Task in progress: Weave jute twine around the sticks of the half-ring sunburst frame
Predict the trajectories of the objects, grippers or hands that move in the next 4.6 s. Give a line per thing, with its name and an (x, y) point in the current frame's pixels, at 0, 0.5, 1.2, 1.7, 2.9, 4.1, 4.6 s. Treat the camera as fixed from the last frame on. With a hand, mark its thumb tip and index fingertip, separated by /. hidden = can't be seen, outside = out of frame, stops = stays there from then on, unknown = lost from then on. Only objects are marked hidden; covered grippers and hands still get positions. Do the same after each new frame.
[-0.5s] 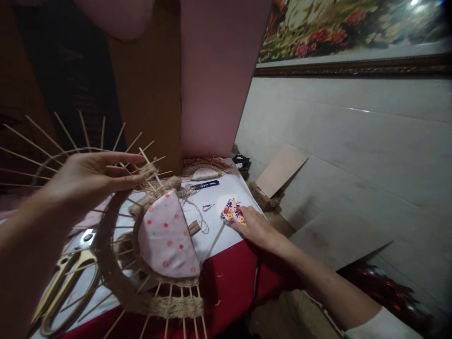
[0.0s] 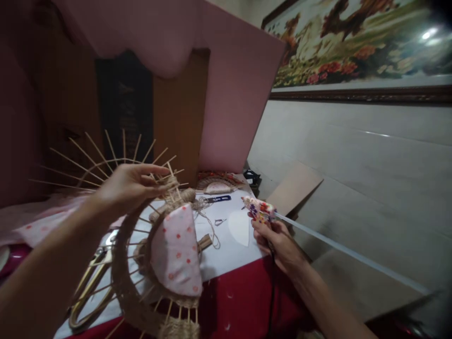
jute-woven half-ring stick frame with pink fabric center: (162, 249) (156, 253) (156, 256) (156, 256) (158, 248) (162, 250) (162, 251)
floral-patterned hot glue gun: (261, 213) (201, 177) (189, 179) (182, 169) (200, 160) (203, 180) (203, 182)
right hand: (253, 221)/(257, 226) (205, 199)/(202, 213) (198, 197)/(200, 215) (199, 189)/(204, 206) (206, 184)/(214, 203) (204, 198)/(211, 216) (204, 200)/(216, 219)

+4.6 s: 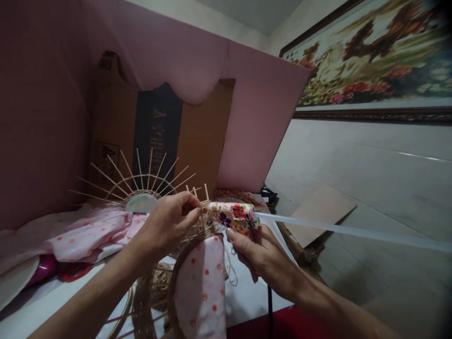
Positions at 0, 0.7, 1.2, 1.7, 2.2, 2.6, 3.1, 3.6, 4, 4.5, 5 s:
floral-patterned hot glue gun: (235, 218) (232, 219) (225, 233) (241, 222) (260, 227) (261, 254) (254, 243) (255, 258) stops
left hand: (202, 208)/(200, 214) (202, 208)/(201, 214) (201, 209)/(201, 214) (200, 208)/(200, 214) (200, 207)/(198, 211) (197, 208)/(196, 212) (199, 207)/(197, 210) (201, 207)/(200, 212) (201, 206)/(201, 212) (202, 204)/(197, 208) (199, 205)/(195, 206)
right hand: (229, 232)/(241, 256) (227, 230)/(227, 250) (225, 243)/(224, 249) (233, 235)/(244, 261) (253, 234)/(257, 240) (270, 264)/(268, 261) (255, 252)/(259, 244) (220, 213)/(215, 206) (204, 202)/(205, 209) stops

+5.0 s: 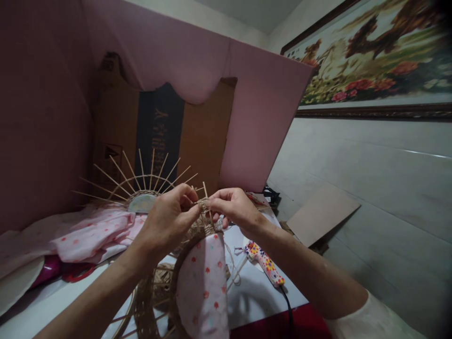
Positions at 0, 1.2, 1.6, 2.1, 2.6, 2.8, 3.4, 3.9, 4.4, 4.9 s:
left hand: (202, 205)/(198, 206) (204, 204)/(199, 207) (205, 204)/(199, 206) (205, 204)/(199, 206) (204, 204)/(198, 208) (204, 204)/(199, 209) (206, 205)/(199, 212) (205, 204)/(199, 207) (199, 210)/(202, 210) (195, 191)/(198, 202)
right hand: (206, 204)/(205, 209) (204, 211)/(208, 211) (208, 202)/(208, 211) (204, 207)/(207, 212) (208, 193)/(203, 211) (211, 200)/(207, 214) (210, 216)/(204, 212) (209, 215)/(205, 209) (212, 214)/(206, 210) (255, 183)/(246, 188)

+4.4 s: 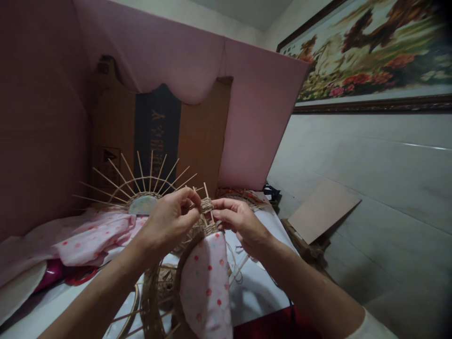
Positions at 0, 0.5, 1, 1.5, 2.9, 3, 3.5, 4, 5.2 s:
left hand: (199, 210)/(201, 209) (194, 191)/(197, 202) (195, 199)/(199, 197) (200, 201)/(199, 199) (201, 204)/(201, 204) stops
right hand: (211, 214)/(205, 209) (253, 181)/(244, 186) (234, 192)/(235, 207) (222, 200)/(217, 195) (205, 204)/(211, 188) (205, 205)/(210, 188) (206, 206)/(210, 187) (206, 206)/(211, 188) (234, 195)/(233, 196)

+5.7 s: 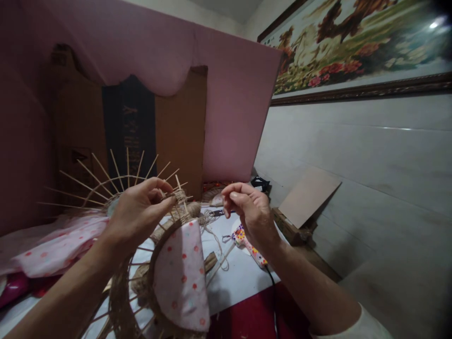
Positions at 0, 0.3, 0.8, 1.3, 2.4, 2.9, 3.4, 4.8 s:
jute-woven half-ring stick frame with pink fabric center: (160, 275) (162, 272) (160, 278) (158, 285) (153, 290) stops
right hand: (230, 193)/(224, 194) (246, 177)/(243, 184) (235, 208)/(232, 210) (228, 224)/(226, 231) unknown

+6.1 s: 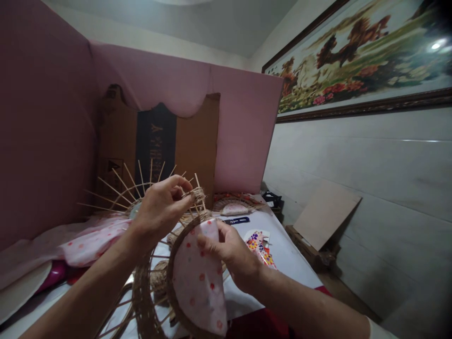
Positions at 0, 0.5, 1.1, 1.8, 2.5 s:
jute-woven half-ring stick frame with pink fabric center: (178, 274) (177, 274) (177, 274) (189, 266) (195, 263)
left hand: (197, 195)/(192, 195) (196, 195)/(193, 195) (195, 193)/(194, 195) (161, 166)/(162, 171) (198, 193)/(200, 176)
right hand: (198, 238)/(196, 232) (192, 243)/(194, 232) (192, 244)/(194, 233) (206, 227)/(207, 229) (213, 225)/(213, 232)

